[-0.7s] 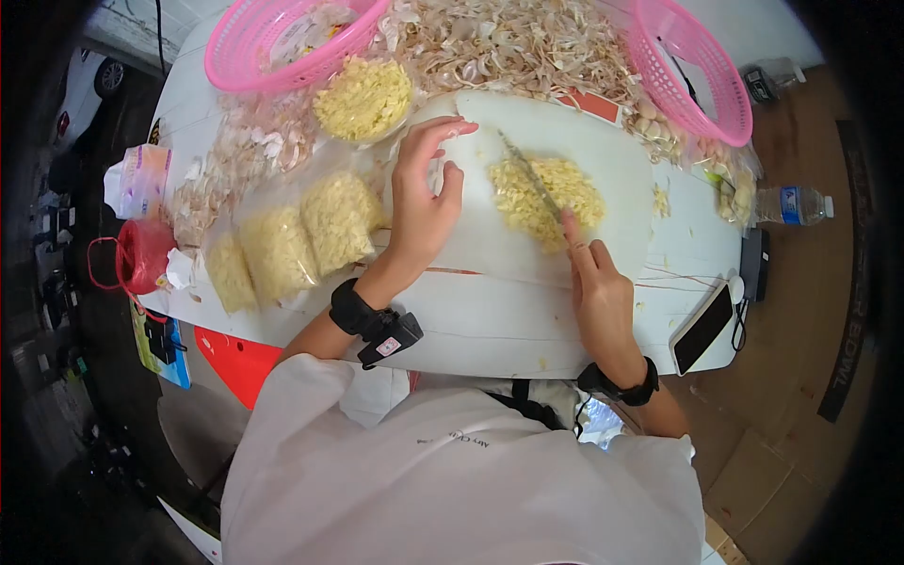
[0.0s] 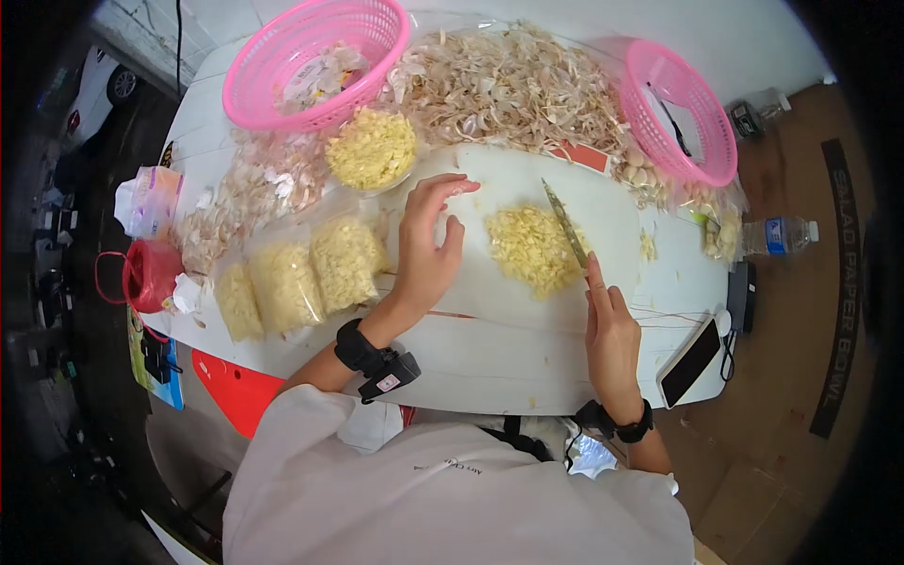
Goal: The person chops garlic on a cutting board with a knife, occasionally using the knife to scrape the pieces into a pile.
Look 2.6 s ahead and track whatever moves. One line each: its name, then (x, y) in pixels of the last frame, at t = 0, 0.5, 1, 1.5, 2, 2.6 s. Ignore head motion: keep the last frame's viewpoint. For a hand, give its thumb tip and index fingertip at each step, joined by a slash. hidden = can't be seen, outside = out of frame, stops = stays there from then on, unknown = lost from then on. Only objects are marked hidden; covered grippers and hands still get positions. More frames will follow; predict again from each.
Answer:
small kitchen knife: (569, 232) (560, 234) (551, 242) (563, 242) (563, 261) (555, 263)
right hand: (592, 308)/(592, 255) (590, 310)/(589, 261) (585, 318)/(580, 266) (589, 312)/(587, 266) (593, 336)/(589, 280) (585, 333)/(580, 281)

